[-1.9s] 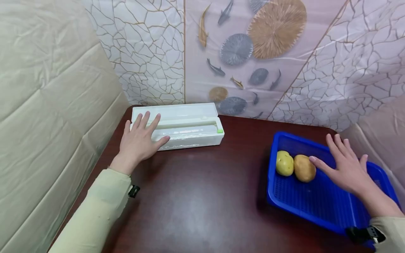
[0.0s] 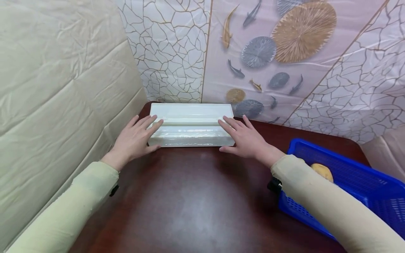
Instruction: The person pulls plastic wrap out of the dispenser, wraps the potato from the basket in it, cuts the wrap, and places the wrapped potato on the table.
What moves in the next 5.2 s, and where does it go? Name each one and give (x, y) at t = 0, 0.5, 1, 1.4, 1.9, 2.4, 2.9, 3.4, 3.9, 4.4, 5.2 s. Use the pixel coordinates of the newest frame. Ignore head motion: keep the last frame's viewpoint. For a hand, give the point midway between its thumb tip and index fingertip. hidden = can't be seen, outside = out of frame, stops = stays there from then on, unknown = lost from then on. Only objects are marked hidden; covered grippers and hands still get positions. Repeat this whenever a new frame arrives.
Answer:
clear plastic wrap sheet: (192, 138) (192, 138) (192, 138) (189, 136) (189, 134) (189, 132) (189, 129) (190, 125) (192, 123) (192, 119) (192, 115)
left hand: (166, 133) (163, 138) (161, 139) (162, 137) (164, 135) (166, 134) (164, 131) (164, 125) (165, 119) (166, 113) (167, 102)
right hand: (224, 135) (223, 141) (224, 141) (224, 141) (224, 136) (219, 138) (221, 132) (225, 124) (227, 119) (227, 117) (229, 108)

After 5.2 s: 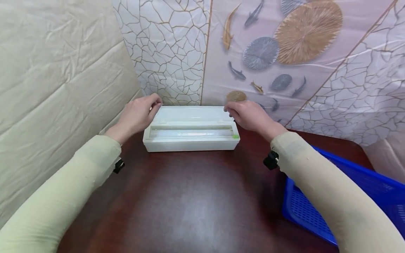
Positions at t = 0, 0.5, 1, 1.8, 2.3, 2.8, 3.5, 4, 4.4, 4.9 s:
clear plastic wrap sheet: (192, 121) (193, 116) (194, 110) (194, 104) (194, 103) (196, 109) (195, 141) (195, 166) (195, 175) (194, 177)
left hand: (165, 105) (164, 96) (163, 85) (159, 70) (158, 67) (156, 78) (157, 133) (156, 176) (159, 197) (162, 205)
right hand: (230, 111) (233, 103) (237, 96) (243, 80) (247, 76) (252, 88) (252, 142) (245, 176) (241, 196) (237, 204)

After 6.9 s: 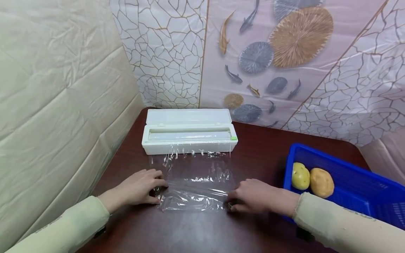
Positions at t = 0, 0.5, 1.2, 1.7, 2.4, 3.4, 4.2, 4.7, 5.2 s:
yellow-green potato: (301, 176) (301, 176) (301, 176) (301, 176) (301, 176) (302, 176) (314, 166) (305, 150) (253, 146)
right hand: (233, 204) (238, 194) (288, 154) (306, 162) (303, 166) (295, 174) (309, 165) (301, 149) (249, 145)

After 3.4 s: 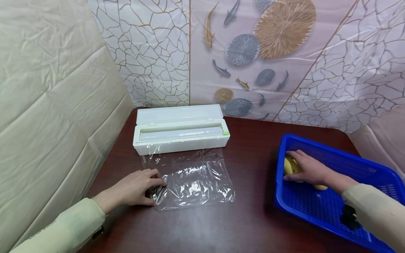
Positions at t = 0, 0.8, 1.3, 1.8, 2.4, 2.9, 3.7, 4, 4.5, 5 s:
yellow-green potato: (292, 167) (303, 157) (293, 141) (242, 140) (198, 156) (186, 170) stops
left hand: (166, 193) (165, 193) (165, 193) (165, 193) (164, 193) (163, 193) (163, 193) (163, 192) (161, 195) (158, 209)
right hand: (287, 166) (300, 156) (290, 140) (239, 140) (197, 157) (186, 171) (184, 176) (190, 173) (217, 182) (225, 197)

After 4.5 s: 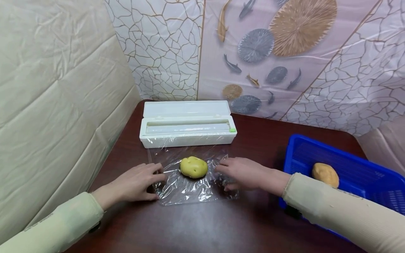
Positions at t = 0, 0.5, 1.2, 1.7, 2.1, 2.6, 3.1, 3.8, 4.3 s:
clear plastic wrap sheet: (192, 174) (192, 174) (191, 172) (191, 170) (192, 167) (193, 162) stops
left hand: (167, 189) (164, 203) (165, 196) (163, 190) (163, 180) (163, 167) (161, 163) (184, 163) (193, 164)
right hand: (224, 180) (231, 195) (228, 189) (229, 193) (230, 184) (233, 170) (231, 165) (229, 163) (229, 162)

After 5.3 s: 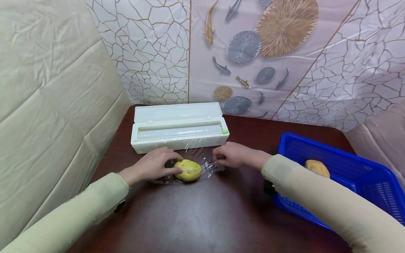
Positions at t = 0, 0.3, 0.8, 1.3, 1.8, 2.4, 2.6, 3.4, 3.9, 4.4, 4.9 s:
yellow-green potato: (188, 170) (188, 170) (186, 169) (187, 167) (186, 166) (186, 164) (186, 164) (187, 161) (186, 158) (187, 155) (186, 153)
clear plastic wrap sheet: (187, 164) (187, 164) (186, 163) (187, 162) (186, 161) (186, 160) (186, 159) (186, 158) (186, 155) (187, 152) (186, 151)
left hand: (187, 166) (187, 165) (186, 163) (185, 161) (184, 159) (184, 164) (184, 164) (187, 162) (187, 158) (187, 153) (186, 152)
right hand: (221, 163) (221, 158) (203, 174) (200, 169) (197, 166) (197, 162) (197, 161) (197, 160) (199, 157) (196, 155) (196, 152)

